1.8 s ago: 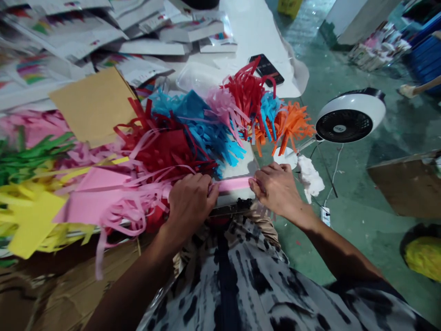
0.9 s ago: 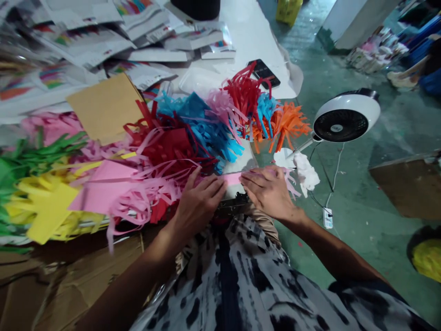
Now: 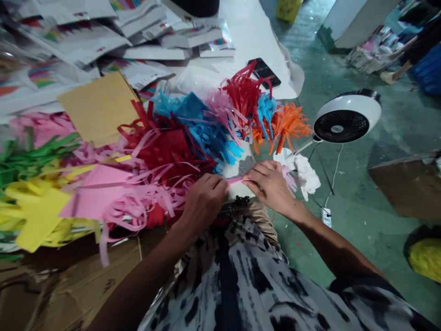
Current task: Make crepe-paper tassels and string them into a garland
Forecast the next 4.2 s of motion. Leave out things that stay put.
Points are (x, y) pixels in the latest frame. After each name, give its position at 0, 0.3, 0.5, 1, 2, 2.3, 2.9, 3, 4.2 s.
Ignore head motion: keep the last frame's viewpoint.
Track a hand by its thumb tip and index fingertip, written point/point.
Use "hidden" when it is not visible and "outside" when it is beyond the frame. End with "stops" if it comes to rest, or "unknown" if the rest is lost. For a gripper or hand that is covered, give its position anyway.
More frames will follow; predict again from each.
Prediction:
pink crepe-paper tassel: (234, 180) (232, 181) (232, 181) (232, 181) (239, 180) (236, 179) (234, 178) (235, 184) (223, 205)
left hand: (226, 188)/(227, 190) (221, 185)/(218, 188) (220, 183)/(216, 187) (221, 182)/(218, 182) (228, 187)/(231, 186) (229, 183)/(228, 184) (222, 181)/(223, 181) (223, 187)/(228, 184) (230, 205)/(231, 207)
right hand: (244, 182)/(244, 180) (246, 179)/(249, 181) (248, 178)/(250, 182) (246, 177)/(246, 176) (248, 182)/(244, 180) (244, 178)/(246, 177) (249, 176)/(248, 176) (251, 181)/(250, 182) (245, 197)/(234, 197)

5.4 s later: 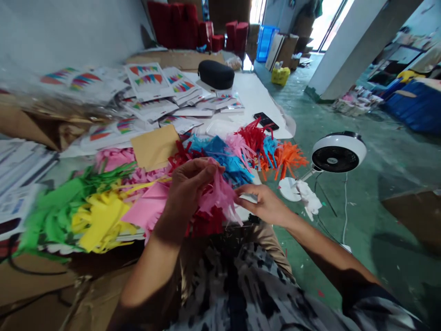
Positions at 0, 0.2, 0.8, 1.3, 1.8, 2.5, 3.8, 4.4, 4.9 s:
pink crepe-paper tassel: (219, 195) (220, 206) (206, 203) (203, 202) (201, 205) (219, 214) (228, 210) (235, 190) (232, 143)
thin white string: hidden hidden (230, 153) (221, 140) (220, 134) (217, 182) (235, 192) (206, 191) (191, 196)
left hand: (220, 169)/(216, 171) (233, 184)/(229, 185) (210, 178)/(207, 181) (197, 171)/(197, 178) (195, 175)/(197, 178) (218, 189)/(219, 191) (236, 200)/(238, 206) (237, 206)/(236, 198) (193, 219)/(197, 216)
right hand: (236, 195)/(232, 194) (239, 181)/(234, 176) (217, 134)/(218, 139) (224, 133)/(223, 133) (217, 121)/(216, 125) (222, 182)/(213, 184) (236, 194)/(240, 200) (252, 167)/(248, 172) (239, 163)/(235, 158)

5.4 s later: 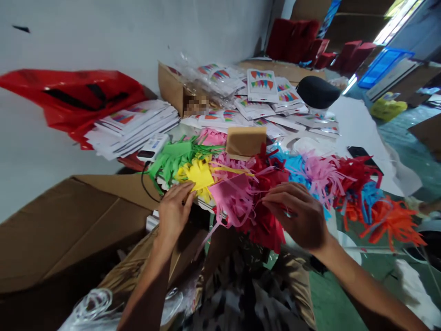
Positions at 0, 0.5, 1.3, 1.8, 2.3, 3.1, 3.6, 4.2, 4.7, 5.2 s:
yellow fringed crepe-paper sheet: (198, 175) (198, 175) (201, 170) (199, 172) (193, 173) (190, 179) (193, 174) (192, 173) (223, 119) (250, 155)
thin white string: (256, 193) (318, 219) (388, 248) (329, 214) hidden hidden hidden hidden hidden hidden
left hand: (196, 193)/(196, 185) (191, 187)/(193, 186) (196, 185)/(196, 178) (196, 183)/(196, 181) (184, 182)/(187, 177) (175, 183)/(177, 185) (183, 183)/(187, 184) (184, 182)/(189, 185) (186, 181)/(190, 181) (216, 182)/(214, 167)
right hand: (268, 203)/(265, 204) (207, 184)/(201, 177) (399, 265)/(401, 273) (331, 221)/(334, 217) (200, 175)/(204, 178) (195, 175)/(199, 178) (198, 170)/(201, 172) (199, 160)/(202, 162) (239, 97)/(244, 102) (292, 157)/(292, 164)

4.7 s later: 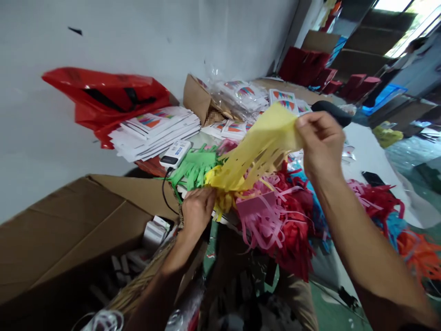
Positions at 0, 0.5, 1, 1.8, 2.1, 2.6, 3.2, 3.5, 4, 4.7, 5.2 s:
yellow fringed crepe-paper sheet: (269, 138) (319, 183) (366, 248) (354, 274) (350, 279) (343, 273) (334, 265) (336, 264) (337, 267) (328, 263) (333, 261)
left hand: (214, 193)/(215, 192) (280, 205)/(275, 189) (365, 263)/(347, 246) (323, 243)/(317, 227) (338, 305)/(353, 273) (330, 284)/(335, 282) (316, 256)/(308, 260) (323, 270)/(316, 264) (322, 268)/(314, 266) (316, 254)/(304, 255) (311, 251)/(310, 246)
right hand: (297, 122)/(298, 126) (369, 191)/(367, 197) (400, 269)/(384, 237) (380, 283)/(381, 272) (357, 271)/(357, 258) (360, 302)/(346, 287) (357, 274)/(362, 293) (364, 278)/(366, 295) (361, 283)/(371, 305) (348, 269)/(353, 284) (347, 268)/(353, 283)

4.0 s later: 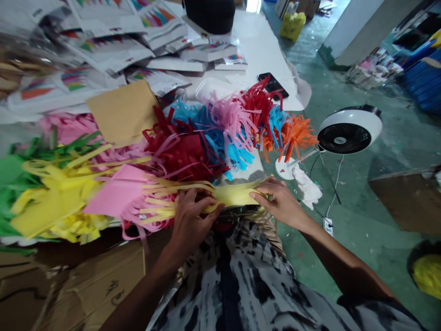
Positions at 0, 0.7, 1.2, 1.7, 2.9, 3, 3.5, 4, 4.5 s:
yellow fringed crepe-paper sheet: (234, 194) (231, 194) (229, 192) (246, 191) (238, 188) stops
left hand: (221, 204)/(218, 206) (217, 195)/(211, 201) (200, 202)/(196, 199) (248, 222)/(246, 200) (234, 202)/(236, 200) (234, 201)/(234, 199) (223, 196)/(220, 198) (217, 188)/(211, 193) (222, 200)/(231, 195)
right hand: (251, 195)/(262, 205) (245, 189)/(255, 195) (244, 188)/(254, 194) (273, 185)/(271, 176) (249, 201)/(240, 196) (248, 198)/(242, 196) (251, 190)/(251, 191) (248, 186)/(253, 189) (253, 193)/(242, 193)

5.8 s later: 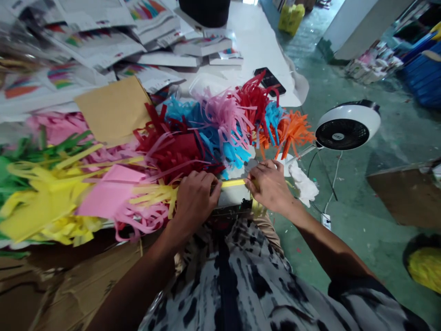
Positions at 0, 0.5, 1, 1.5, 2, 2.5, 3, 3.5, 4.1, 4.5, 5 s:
yellow fringed crepe-paper sheet: (233, 183) (232, 182) (239, 182) (232, 181) (239, 183) (242, 210) (245, 208) (237, 210) (225, 219) (205, 228) (239, 219)
left hand: (220, 183)/(216, 186) (223, 193)/(229, 189) (229, 189)/(229, 188) (223, 181)/(220, 182) (228, 192)/(232, 186) (236, 218)/(241, 215) (243, 218)/(247, 213) (247, 220)/(245, 228) (229, 192)/(229, 191) (214, 190)/(214, 193) (248, 209)/(245, 210)
right hand: (246, 180)/(249, 182) (248, 186)/(238, 187) (254, 186)/(248, 183) (243, 179)/(246, 179) (255, 183)/(250, 181) (250, 212)/(249, 212) (258, 204)/(248, 208) (251, 205)/(236, 206) (232, 187)/(217, 164) (241, 196)/(233, 189) (263, 189)/(254, 185)

